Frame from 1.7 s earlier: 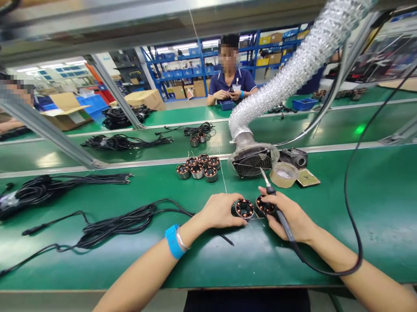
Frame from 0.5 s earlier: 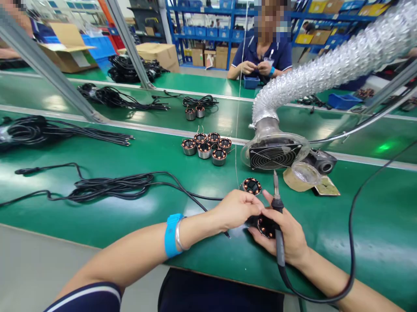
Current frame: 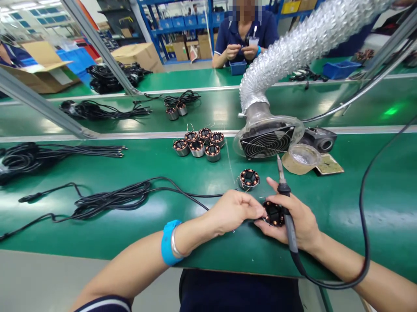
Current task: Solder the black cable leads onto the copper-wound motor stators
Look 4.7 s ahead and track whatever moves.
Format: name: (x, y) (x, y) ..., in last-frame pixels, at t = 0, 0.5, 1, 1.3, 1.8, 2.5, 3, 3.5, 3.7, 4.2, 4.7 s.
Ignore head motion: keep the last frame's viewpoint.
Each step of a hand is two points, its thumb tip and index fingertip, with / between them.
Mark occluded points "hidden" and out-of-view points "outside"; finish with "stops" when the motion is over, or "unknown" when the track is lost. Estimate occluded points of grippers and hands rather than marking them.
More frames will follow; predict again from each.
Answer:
soldering iron: (287, 211) (290, 210) (289, 209) (291, 209) (300, 210) (295, 199) (290, 202) (273, 216) (286, 212) (288, 214) (327, 220)
black cable: (111, 202) (111, 202) (111, 202) (111, 202) (116, 201) (122, 206) (125, 203) (124, 204) (126, 202) stops
thin solder wire: (229, 160) (229, 160) (229, 160) (229, 160) (229, 160) (223, 146) (224, 149) (222, 152) (221, 154) (220, 160) (219, 155)
left hand: (265, 213)/(260, 216) (258, 224)/(254, 221) (256, 222)/(255, 220) (273, 229)/(267, 233) (217, 217)/(213, 214) (262, 190)/(252, 207) (260, 193)/(246, 200) (258, 189)/(244, 197) (257, 202)/(250, 208) (253, 203)/(246, 211) (254, 197)/(249, 203)
right hand: (259, 218)/(267, 200) (261, 220)/(269, 199) (262, 222)/(268, 198) (265, 221)/(270, 197) (272, 228)/(277, 201) (266, 195)/(270, 186) (266, 198)/(266, 186) (261, 205)/(254, 205) (259, 204)/(257, 197) (267, 201)/(261, 196) (297, 203)/(297, 183)

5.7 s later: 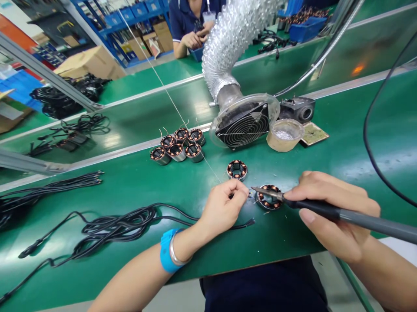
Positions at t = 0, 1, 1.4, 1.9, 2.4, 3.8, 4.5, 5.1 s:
soldering iron: (329, 211) (331, 219) (334, 216) (333, 214) (334, 211) (294, 197) (338, 218) (339, 236)
left hand: (245, 189)/(245, 199) (245, 190)/(244, 200) (245, 190)/(245, 200) (245, 190)/(245, 200) (245, 191)/(244, 201) (250, 195)/(247, 204) (250, 197)/(249, 206) (250, 197)/(248, 208)
right hand: (303, 209)/(288, 200) (303, 215)/(288, 205) (306, 213)/(291, 204) (307, 211)/(292, 202) (307, 206)/(297, 191) (271, 193)/(264, 179) (313, 211)/(303, 202) (311, 229)/(301, 216)

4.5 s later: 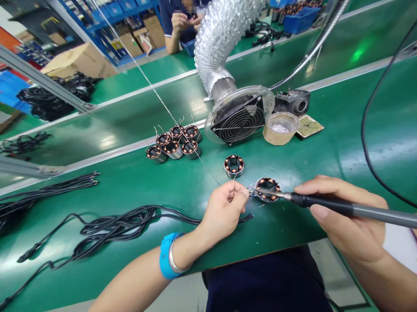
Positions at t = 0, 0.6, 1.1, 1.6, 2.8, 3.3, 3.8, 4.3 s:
soldering iron: (332, 205) (333, 223) (338, 217) (344, 211) (286, 205) (293, 202) (292, 199) (328, 209)
right hand: (308, 201)/(298, 193) (307, 218)/(297, 205) unknown

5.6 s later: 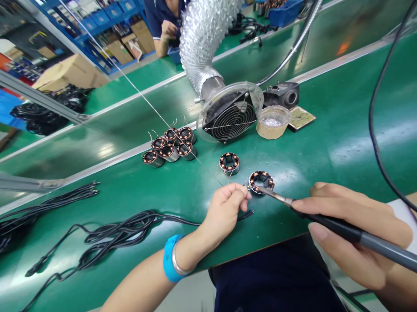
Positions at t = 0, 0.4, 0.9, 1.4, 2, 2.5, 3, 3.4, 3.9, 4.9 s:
soldering iron: (340, 227) (333, 202) (285, 190) (283, 193) (280, 191) (269, 194) (275, 190) (300, 178) (270, 178) (271, 180)
copper-wound motor stator: (261, 183) (261, 183) (259, 182) (257, 181) (255, 181) (257, 184) (258, 187) (277, 222) stops
copper-wound motor stator: (229, 163) (229, 163) (229, 163) (229, 163) (229, 163) (229, 163) (229, 163) (242, 174) (251, 179) (252, 179)
thin solder wire: (197, 159) (197, 159) (195, 158) (196, 157) (194, 156) (214, 156) (166, 162) (191, 139) (191, 152) (188, 153)
left hand: (248, 188)/(250, 200) (249, 188)/(250, 200) (250, 189)/(246, 195) (250, 186)/(244, 193) (251, 186)/(245, 189) (243, 195)/(246, 195) (227, 181)/(239, 181) (241, 170)/(243, 168) (237, 177)/(230, 185) (237, 184)/(229, 198)
right hand: (315, 220)/(296, 207) (308, 197)/(303, 175) (261, 186)/(260, 180) (259, 188)/(256, 182) (257, 186)/(252, 178) (254, 189)/(242, 187) (258, 187)/(251, 178) (272, 189)/(272, 173) (256, 189)/(250, 172) (253, 191)/(251, 172)

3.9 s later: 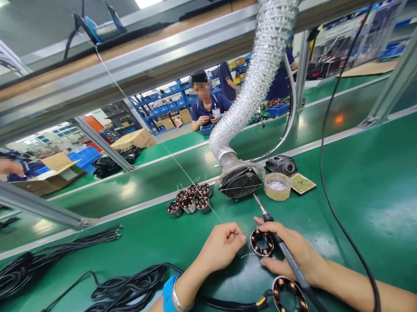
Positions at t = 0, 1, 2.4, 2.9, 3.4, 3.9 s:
soldering iron: (280, 243) (281, 245) (285, 248) (287, 245) (289, 243) (275, 229)
copper-wound motor stator: (262, 242) (263, 242) (264, 245) (264, 244) (264, 243) (252, 244)
thin solder wire: (208, 205) (206, 206) (206, 206) (206, 206) (202, 205) (199, 203)
left hand: (248, 237)/(241, 245) (247, 245)/(240, 261) (239, 273)/(235, 276) outside unknown

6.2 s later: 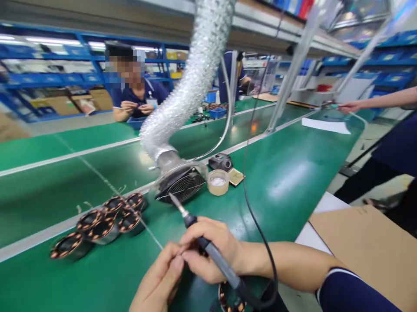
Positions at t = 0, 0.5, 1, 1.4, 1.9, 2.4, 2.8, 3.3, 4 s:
soldering iron: (208, 247) (194, 256) (203, 255) (213, 249) (211, 253) (238, 234) (236, 232) (235, 237) (235, 255)
thin solder wire: (147, 227) (144, 226) (141, 225) (132, 236) (136, 227) (134, 231) stops
right hand: (188, 254)/(182, 245) (171, 273)/(167, 259) (183, 272)/(176, 262) (195, 249)/(183, 251) (194, 246)/(180, 253) (224, 233)/(216, 231) (222, 234)/(215, 231) (222, 241)/(213, 237) (226, 256)/(210, 255)

